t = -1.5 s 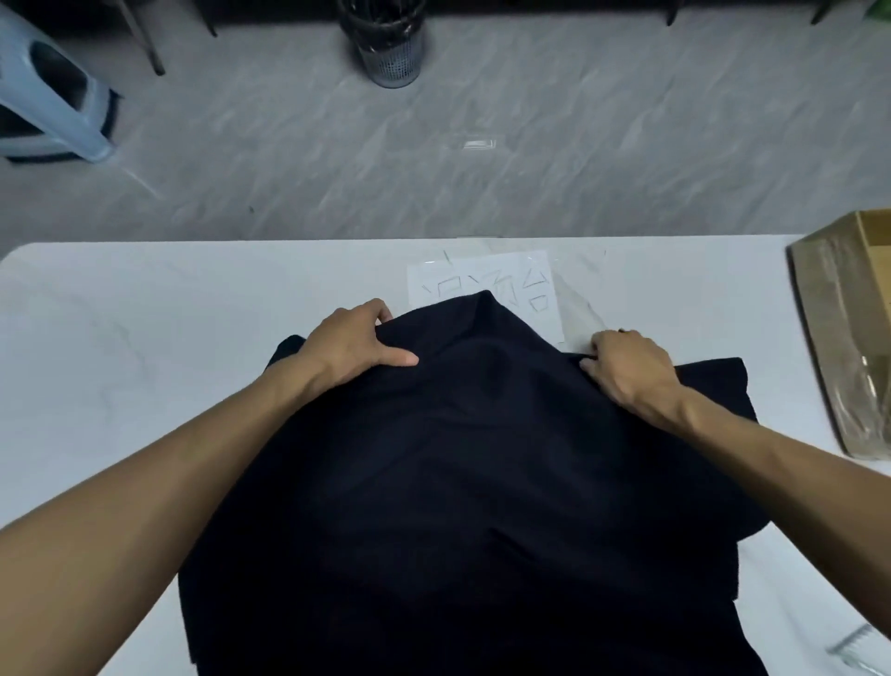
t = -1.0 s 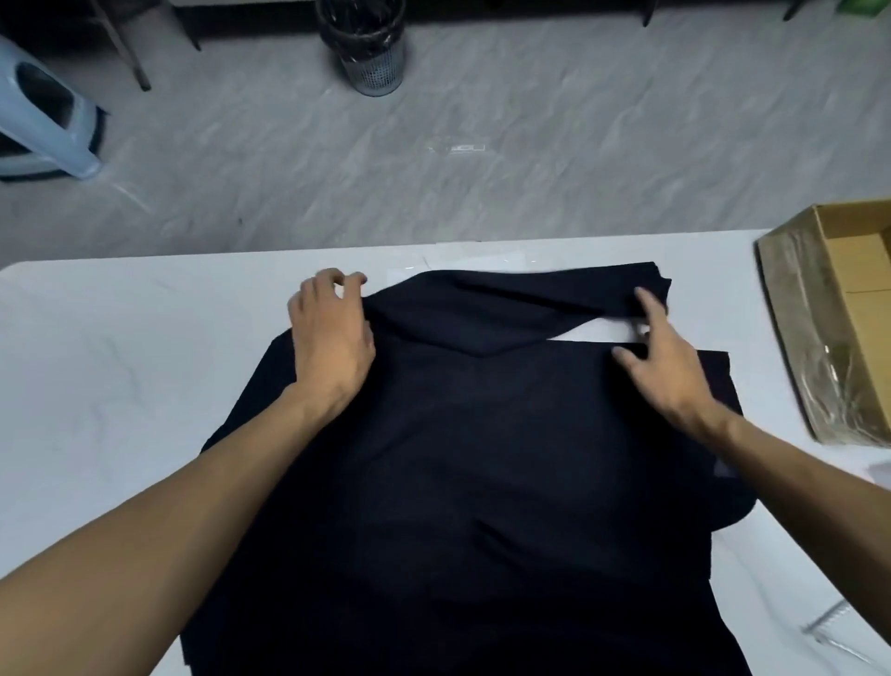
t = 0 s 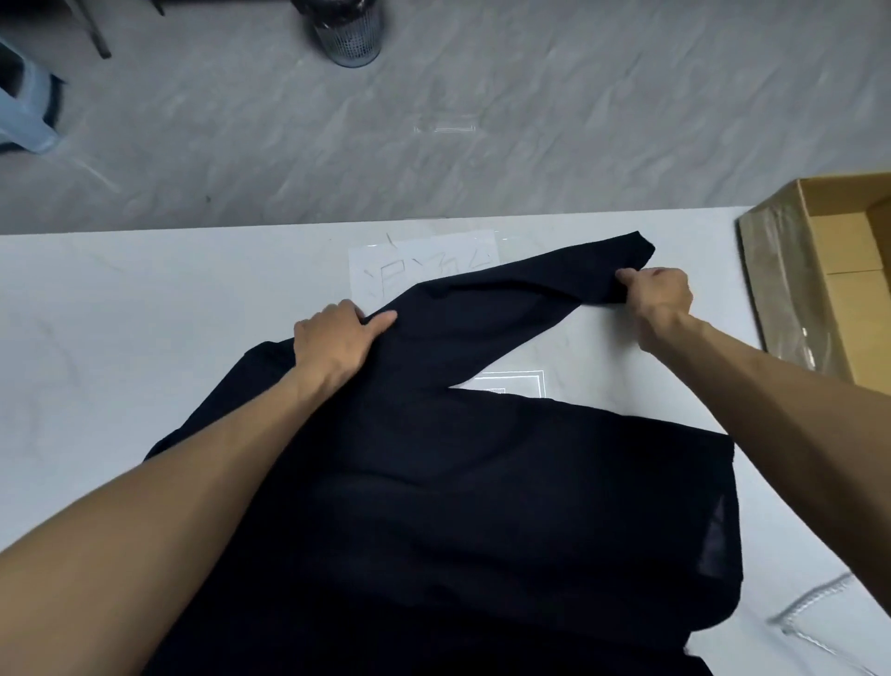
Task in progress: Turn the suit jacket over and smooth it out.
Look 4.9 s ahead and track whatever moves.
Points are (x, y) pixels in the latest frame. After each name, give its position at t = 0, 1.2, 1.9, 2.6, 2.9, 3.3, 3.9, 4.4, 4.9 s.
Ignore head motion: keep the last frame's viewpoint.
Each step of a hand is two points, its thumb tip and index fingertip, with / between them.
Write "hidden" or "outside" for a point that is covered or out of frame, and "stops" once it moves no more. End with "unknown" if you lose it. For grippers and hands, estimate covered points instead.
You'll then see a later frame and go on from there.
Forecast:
navy suit jacket: (432, 530) (461, 517) (410, 531) (441, 551) (448, 546) (454, 530) (469, 534) (464, 510) (455, 493)
left hand: (391, 318)/(363, 333) (411, 353)/(381, 316) (369, 401)/(325, 344) (448, 422)/(426, 360) (465, 403)/(436, 363) (461, 366)/(446, 364) (487, 391)/(489, 344) (451, 352)/(418, 312) (461, 359)/(424, 313)
right hand: (629, 269)/(640, 284) (599, 280)/(613, 242) (430, 488)/(437, 427) (488, 485)/(497, 433) (537, 321)/(538, 331) (603, 267)/(628, 283) (688, 249)/(702, 252) (538, 304)/(541, 261) (588, 249)/(598, 217)

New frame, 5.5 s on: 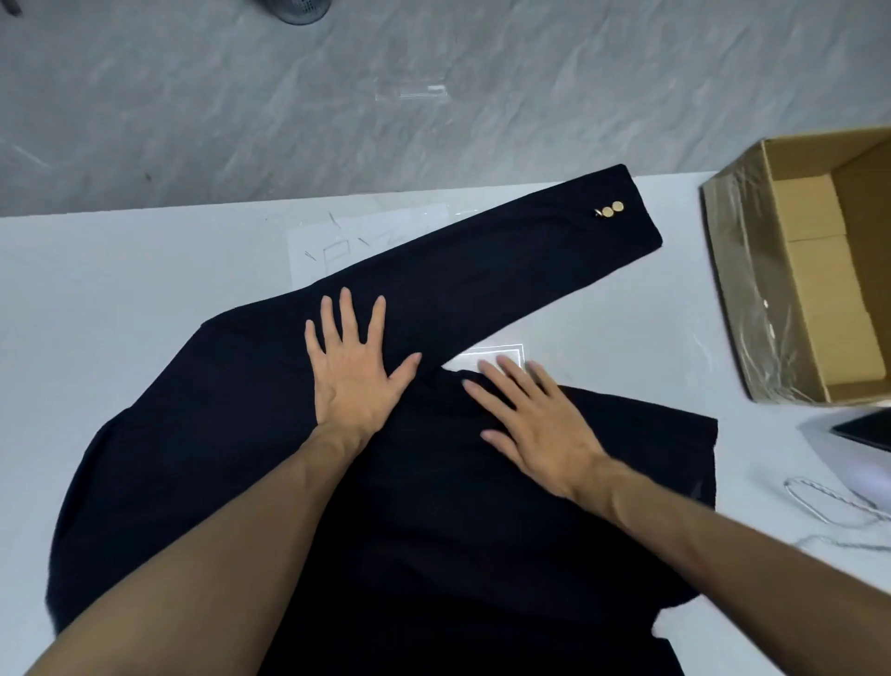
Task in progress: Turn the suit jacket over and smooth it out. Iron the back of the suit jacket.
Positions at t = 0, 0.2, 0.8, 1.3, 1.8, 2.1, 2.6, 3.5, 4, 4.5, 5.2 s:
white corded iron: (856, 453) (856, 453) (856, 453) (861, 429) (857, 428) (685, 333) (351, 357) (341, 350) (360, 344) (324, 364) (348, 369)
left hand: (412, 352)/(372, 303) (406, 361)/(366, 311) (717, 462)/(696, 417) (754, 488)/(730, 447) (702, 489)/(682, 469) (458, 434)/(452, 408) (225, 390)/(184, 356) (221, 395)/(180, 365) stops
right hand: (484, 427)/(473, 375) (499, 438)/(491, 389) outside outside outside outside (255, 353)/(289, 341) (235, 344)/(235, 304) (279, 312)/(247, 273) (247, 350)/(218, 314) (269, 348)/(239, 309)

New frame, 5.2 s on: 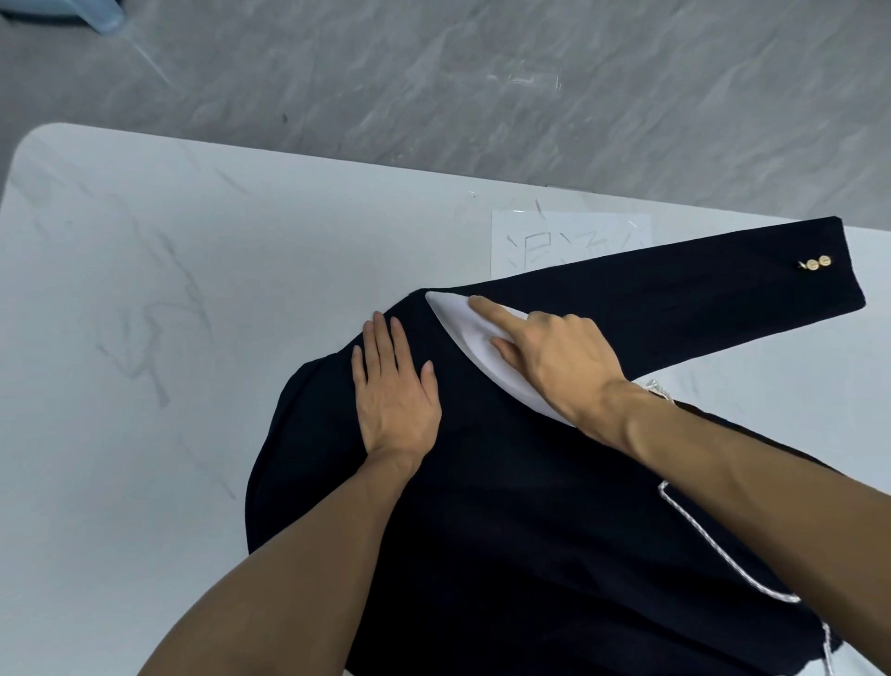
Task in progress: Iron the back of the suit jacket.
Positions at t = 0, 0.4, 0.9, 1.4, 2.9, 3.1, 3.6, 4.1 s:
white corded iron: (498, 354) (537, 349) (531, 351) (561, 340) (568, 345) (569, 349) (621, 334) (608, 342)
left hand: (418, 359)/(381, 322) (415, 361)/(378, 326) (443, 329)/(413, 295) (448, 329)/(406, 298) (478, 335)/(444, 295) (479, 335)/(445, 296) (542, 331)/(498, 293) (570, 371)/(511, 309)
right hand: (500, 328)/(477, 286) (537, 316)/(520, 277) (529, 319)/(507, 278) (568, 308)/(550, 270) (567, 326)/(543, 287) (574, 326)/(551, 286) (629, 302)/(616, 260) (613, 315)/(597, 272)

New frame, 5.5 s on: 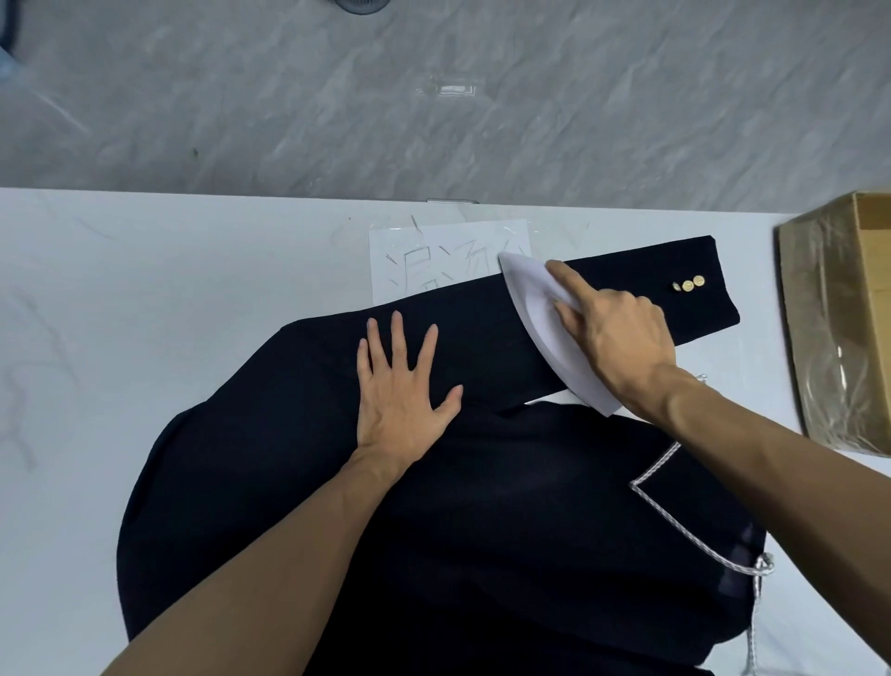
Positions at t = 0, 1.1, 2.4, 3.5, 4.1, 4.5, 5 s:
white corded iron: (557, 330) (557, 337) (644, 315) (662, 308) (672, 346) (657, 335) (658, 333)
left hand: (455, 381)/(420, 324) (495, 332)/(466, 293) (505, 329)/(485, 289) (582, 313)/(558, 271) (563, 298)/(568, 264) (558, 299)/(561, 263) (558, 300)/(559, 262)
right hand: (566, 297)/(556, 258) (567, 309)/(549, 263) (658, 279)/(654, 239) (686, 278)/(678, 235) (738, 324)/(775, 284) (716, 311)/(763, 280) (718, 314)/(769, 283)

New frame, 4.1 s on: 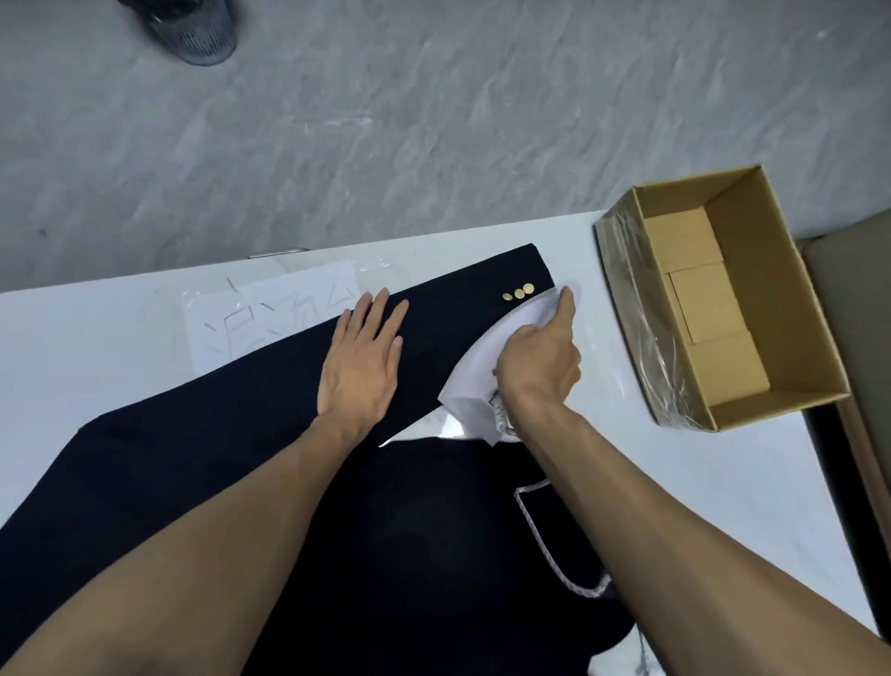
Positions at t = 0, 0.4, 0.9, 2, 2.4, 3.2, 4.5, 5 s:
white corded iron: (494, 365) (482, 356) (484, 354) (515, 337) (536, 344) (406, 335) hidden (459, 275)
left hand: (390, 335)/(394, 298) (386, 336)/(387, 298) (388, 337)/(386, 298) (386, 336)/(376, 296) (386, 338)/(377, 301) (295, 378)/(276, 345) (315, 372)/(280, 338) (315, 373)/(282, 338)
right hand: (544, 334)/(572, 288) (527, 324)/(565, 285) (529, 326)/(572, 287) (555, 313)/(600, 273) (577, 310)/(607, 266) (429, 295)/(478, 263) unknown

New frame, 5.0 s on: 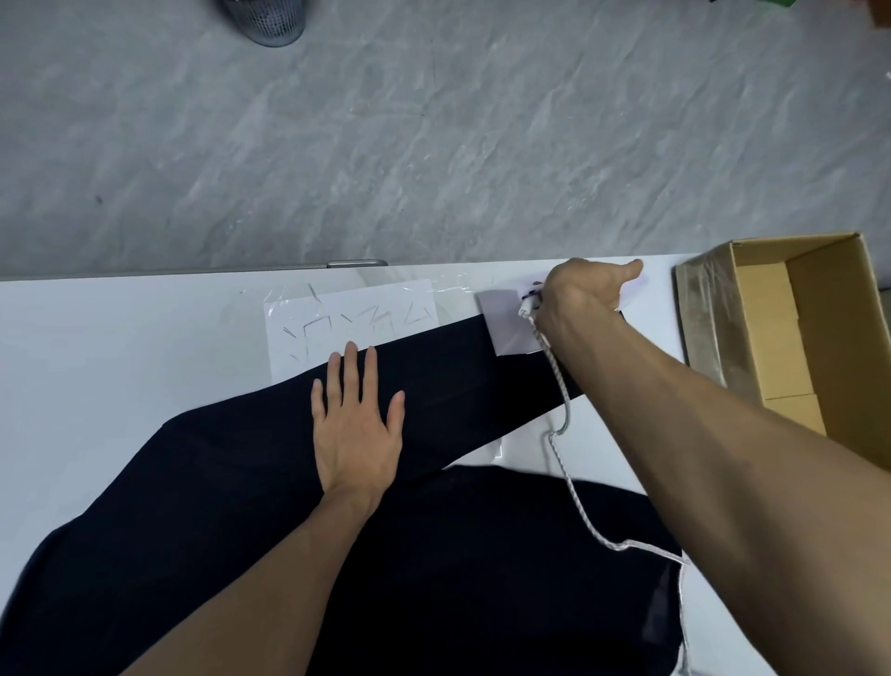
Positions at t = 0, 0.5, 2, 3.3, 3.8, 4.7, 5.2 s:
navy suit jacket: (376, 599) (376, 599) (376, 599) (376, 599) (376, 599) (376, 599) (388, 584)
white corded iron: (540, 309) (503, 337) (578, 449) (876, 534) (816, 515) (806, 516) (806, 516)
left hand: (389, 390)/(359, 352) (389, 389)/(357, 352) (440, 516)/(450, 459) (570, 601)/(549, 512) (571, 595)/(546, 509) (562, 574)/(546, 522) (380, 402)/(331, 355)
right hand: (623, 262)/(608, 271) (564, 277)/(581, 276) (598, 429)/(595, 423) outside outside (804, 668)/(810, 664) (557, 377)/(583, 384)

